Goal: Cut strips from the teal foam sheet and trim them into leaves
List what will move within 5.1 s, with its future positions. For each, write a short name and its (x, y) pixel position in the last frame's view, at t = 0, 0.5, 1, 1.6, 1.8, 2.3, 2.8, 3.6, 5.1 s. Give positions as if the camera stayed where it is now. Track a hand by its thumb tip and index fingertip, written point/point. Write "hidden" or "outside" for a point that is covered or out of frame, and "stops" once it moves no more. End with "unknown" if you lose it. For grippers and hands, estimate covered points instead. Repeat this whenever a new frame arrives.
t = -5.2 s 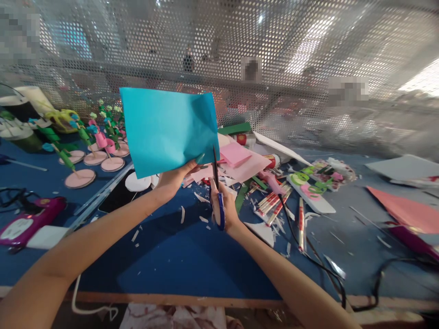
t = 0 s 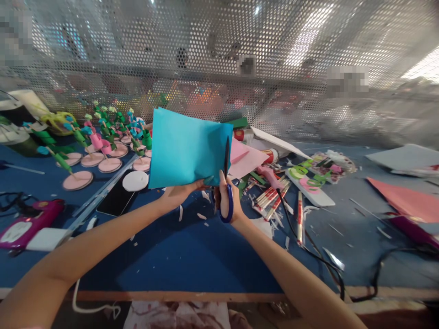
teal foam sheet: (190, 151) (198, 140) (198, 137) (201, 147) (204, 148) (205, 151) (204, 153) (207, 154) (213, 160)
blue-handled scissors: (230, 175) (232, 172) (233, 170) (235, 172) (238, 171) (238, 172) (239, 173) (240, 173) hidden
left hand: (208, 179)/(208, 180) (177, 146)/(182, 143) (183, 150)/(177, 157) (187, 156)/(181, 144) (191, 159)/(187, 150) (193, 164)/(189, 153) (194, 170)/(191, 157) (197, 171)/(193, 159) (202, 177)/(200, 171)

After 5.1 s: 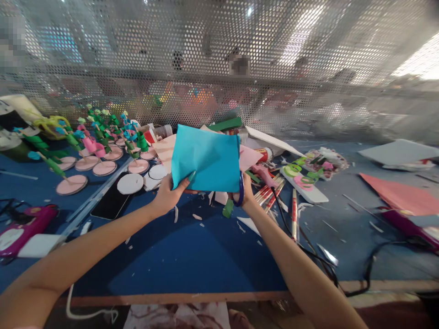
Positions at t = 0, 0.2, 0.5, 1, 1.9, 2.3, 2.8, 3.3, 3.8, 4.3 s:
teal foam sheet: (206, 161) (199, 155) (176, 153) (168, 158) stops
blue-handled scissors: hidden (235, 172) (226, 172) (247, 164) (221, 176) hidden hidden hidden hidden hidden
narrow teal foam strip: hidden hidden (230, 159) (230, 159) (190, 149) (192, 158) (191, 169) (198, 179) (203, 173) (200, 175)
left hand: (196, 178)/(194, 172) (186, 168)/(184, 163) (176, 158)/(172, 158) (217, 178)/(220, 169) (189, 160)/(183, 161) (190, 172)/(186, 170) (186, 173)/(185, 173) (193, 189)/(193, 193) (195, 183)/(192, 187) (197, 191)/(195, 196)

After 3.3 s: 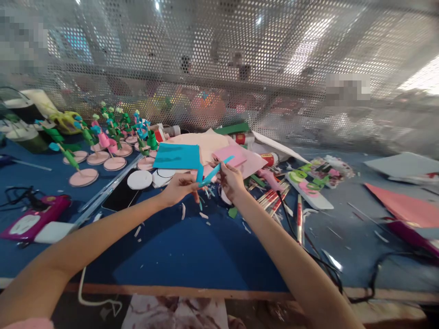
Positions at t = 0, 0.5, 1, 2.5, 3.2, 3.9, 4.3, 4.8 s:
narrow teal foam strip: (209, 177) (213, 172) (210, 175) (206, 181) (203, 182) (210, 183) (201, 179) (201, 182)
right hand: (216, 158)/(217, 165) (219, 161)/(218, 170) (216, 161)/(214, 169) (218, 165)/(213, 167) (214, 168)/(211, 170) (214, 168)/(213, 176) (206, 172)/(205, 181) (202, 178)/(209, 192)

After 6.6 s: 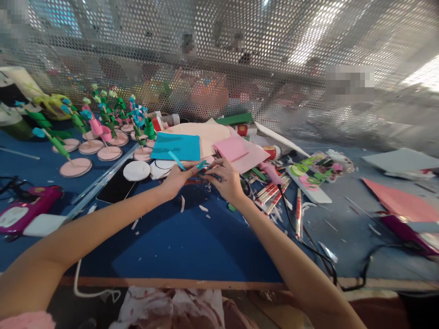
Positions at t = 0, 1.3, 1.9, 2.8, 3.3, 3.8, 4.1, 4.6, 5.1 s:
narrow teal foam strip: (196, 167) (202, 169) (203, 168) (206, 170) (197, 163) (199, 165) (198, 160) (211, 163) (214, 156)
left hand: (204, 167)/(206, 164) (202, 162)/(196, 161) (203, 165)/(198, 162) (203, 169)/(197, 167) (205, 171)/(198, 168) (203, 180)/(206, 167) (200, 177)/(202, 155) (201, 196)/(209, 165) (182, 163)/(184, 151)
right hand: (203, 174)/(203, 175) (208, 174)/(213, 164) (207, 176)/(212, 168) (228, 156)/(217, 157) (211, 164)/(208, 165) (211, 164)/(206, 160) (229, 153)/(218, 166) (216, 159)/(214, 167) (235, 153)/(233, 159)

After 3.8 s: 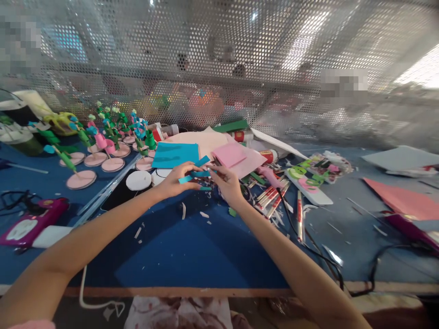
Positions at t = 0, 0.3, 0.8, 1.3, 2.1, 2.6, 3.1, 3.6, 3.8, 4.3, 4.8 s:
teal foam sheet: (176, 155) (176, 155) (176, 155) (177, 156) (188, 126) (185, 134) (177, 144) (178, 144) (175, 140) (204, 187) (205, 184)
narrow teal foam strip: (198, 173) (197, 168) (210, 170) (211, 164) (219, 171) (217, 188) (221, 173) (223, 141) (210, 143) hidden hidden
left hand: (203, 187)/(205, 174) (200, 184)/(201, 163) (201, 202)/(209, 172) (183, 171)/(184, 159) (178, 146)/(175, 143) (197, 164)/(193, 153) (188, 165)/(187, 158) (184, 166)/(186, 160) (186, 164)/(185, 157) (188, 167)/(187, 162) (194, 159)/(190, 163)
right hand: (209, 171)/(205, 167) (227, 160)/(217, 172) (214, 166)/(213, 174) (231, 161)/(230, 165) (204, 178)/(203, 159) (205, 150)/(212, 159) (224, 188)/(223, 169) (215, 138)/(215, 137) (202, 133)/(206, 135) (226, 170)/(220, 164) (223, 167)/(219, 163)

